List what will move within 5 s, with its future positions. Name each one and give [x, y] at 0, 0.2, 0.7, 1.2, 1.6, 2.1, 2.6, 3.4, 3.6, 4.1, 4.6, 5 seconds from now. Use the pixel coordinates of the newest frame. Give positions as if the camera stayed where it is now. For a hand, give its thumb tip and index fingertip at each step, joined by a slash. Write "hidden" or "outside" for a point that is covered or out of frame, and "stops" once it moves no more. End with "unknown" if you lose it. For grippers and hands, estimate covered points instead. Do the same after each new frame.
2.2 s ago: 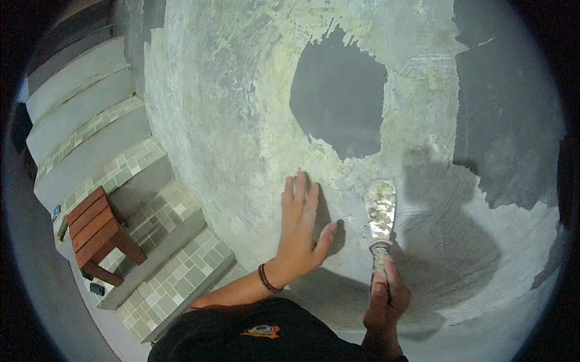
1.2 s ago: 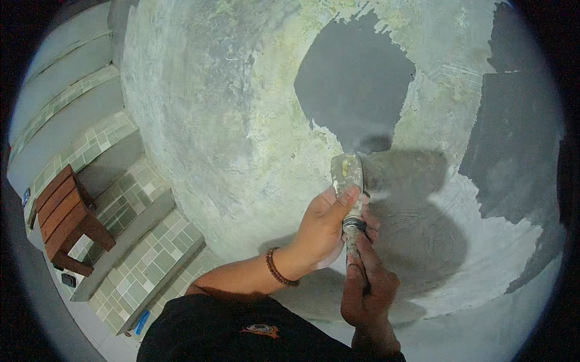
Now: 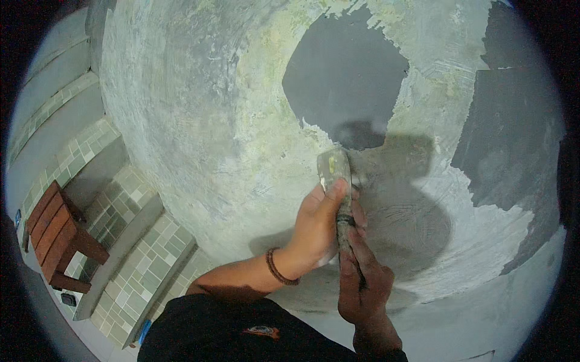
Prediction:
metal putty knife scraper: [343, 212] [342, 207] [341, 214] [337, 204] [339, 212] [335, 201] [335, 193] [328, 199] [327, 199] [324, 200] [361, 218] [350, 223]
left hand: [340, 179]/[352, 191] [340, 176]/[352, 190] [334, 170]/[346, 185] [334, 172]/[351, 185] [333, 171]/[348, 185] [331, 165]/[344, 183] [334, 162]/[345, 181] [335, 174]/[339, 185] [335, 172]/[339, 182] [321, 157]/[334, 177] [313, 170]/[311, 138] [324, 221]/[331, 184]
right hand: [345, 261]/[348, 231] [342, 259]/[346, 231] [341, 255]/[345, 226] [340, 253]/[341, 223] [336, 251]/[341, 224] [334, 243]/[339, 215] [334, 244]/[340, 213] [326, 249]/[332, 216] [328, 246]/[332, 214] [320, 244]/[326, 211] [353, 263]/[361, 238] [351, 266]/[351, 243]

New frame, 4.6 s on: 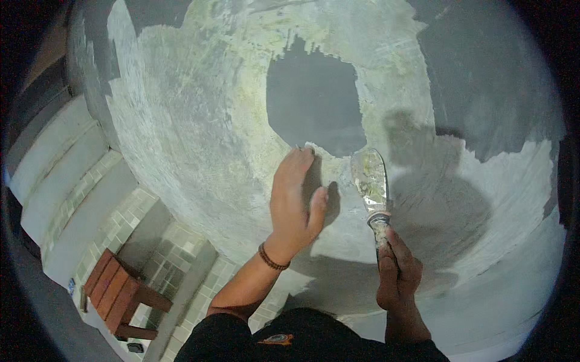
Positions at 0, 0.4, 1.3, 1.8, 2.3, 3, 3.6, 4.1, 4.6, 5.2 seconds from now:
metal putty knife scraper: [377, 212] [372, 220] [388, 209] [386, 212] [380, 213] [373, 209] [368, 206] [370, 211] [367, 211] [361, 202]
left hand: [321, 184]/[311, 158] [344, 224]/[338, 192] [404, 245]/[394, 222] [401, 242]/[385, 221] [394, 244]/[380, 222] [393, 244]/[374, 221] [385, 242]/[370, 218] [384, 245]/[371, 223] [382, 241]/[366, 219] [379, 236]/[362, 216]
right hand: [381, 254]/[382, 230] [383, 259]/[379, 237] [398, 256]/[393, 247] [392, 254]/[389, 250] [384, 259]/[377, 250] [382, 258]/[373, 247] [375, 255]/[369, 246] [376, 256]/[369, 246] [374, 250]/[365, 244] [370, 246]/[363, 242]

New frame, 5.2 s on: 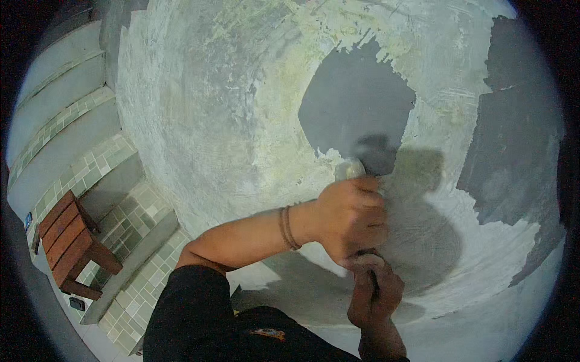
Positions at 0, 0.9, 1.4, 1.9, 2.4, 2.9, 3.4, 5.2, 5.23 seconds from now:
metal putty knife scraper: [362, 225] [359, 212] [350, 221] [345, 216] [339, 224] [337, 222] [339, 222] [336, 226] [338, 229]
left hand: [368, 263]/[359, 240] [367, 253]/[355, 228] [358, 258]/[347, 231] [356, 249]/[342, 222] [345, 256]/[341, 230] [347, 252]/[337, 229] [345, 256]/[337, 233] [341, 262]/[336, 238] [340, 262]/[336, 239]
right hand: [361, 272]/[353, 266] [360, 264]/[350, 257] [347, 267]/[341, 257] [347, 256]/[338, 249] [338, 263]/[328, 256] [338, 262]/[328, 257] [340, 264]/[332, 259] [334, 268]/[326, 261] [334, 269]/[326, 261]

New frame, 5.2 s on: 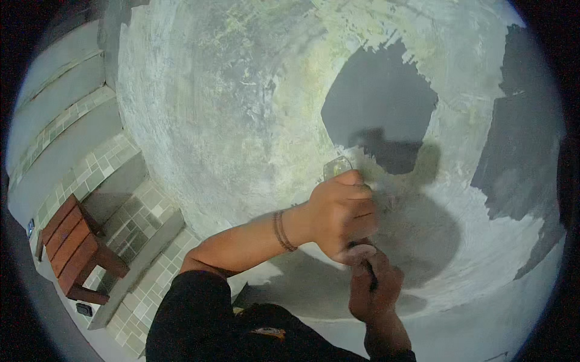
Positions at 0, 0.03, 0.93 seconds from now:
metal putty knife scraper: [355, 220] [357, 222] [349, 207]
left hand: [360, 255]/[355, 232] [359, 256]/[355, 232] [363, 239]/[351, 214]
right hand: [355, 262]/[347, 255] [354, 262]/[346, 255] [348, 251]/[340, 244]

